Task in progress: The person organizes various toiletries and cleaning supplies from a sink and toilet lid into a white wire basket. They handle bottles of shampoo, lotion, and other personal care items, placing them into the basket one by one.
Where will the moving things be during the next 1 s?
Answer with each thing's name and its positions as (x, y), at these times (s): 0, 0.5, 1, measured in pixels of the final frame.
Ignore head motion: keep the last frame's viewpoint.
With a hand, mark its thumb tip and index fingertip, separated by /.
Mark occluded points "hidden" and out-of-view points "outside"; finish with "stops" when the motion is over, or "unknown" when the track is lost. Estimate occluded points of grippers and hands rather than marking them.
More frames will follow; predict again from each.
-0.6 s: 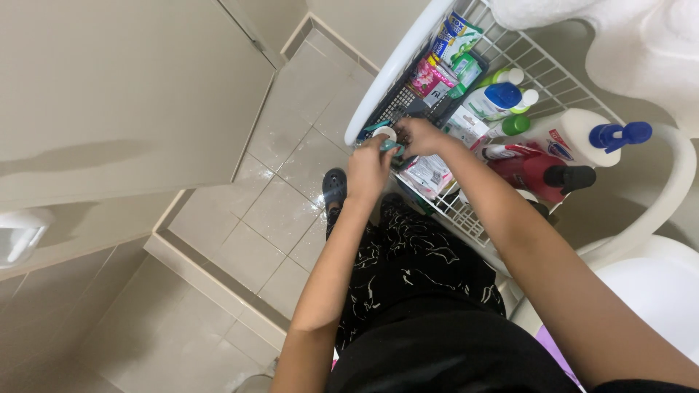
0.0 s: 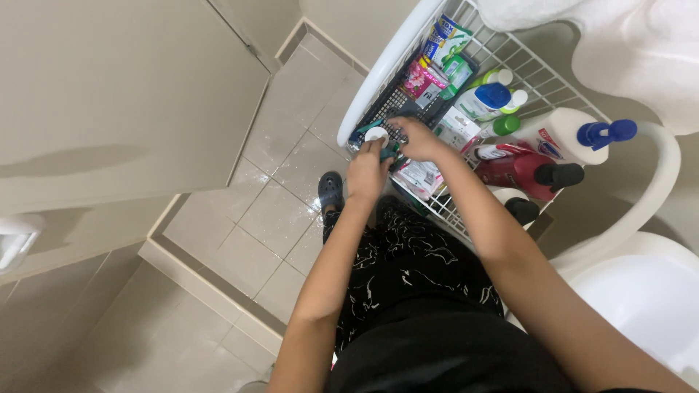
left hand: (391, 160)/(383, 139) (387, 172)/(372, 135) (417, 216)/(440, 181)
right hand: (403, 147)/(388, 122) (420, 147)/(416, 122) (431, 184)/(439, 151)

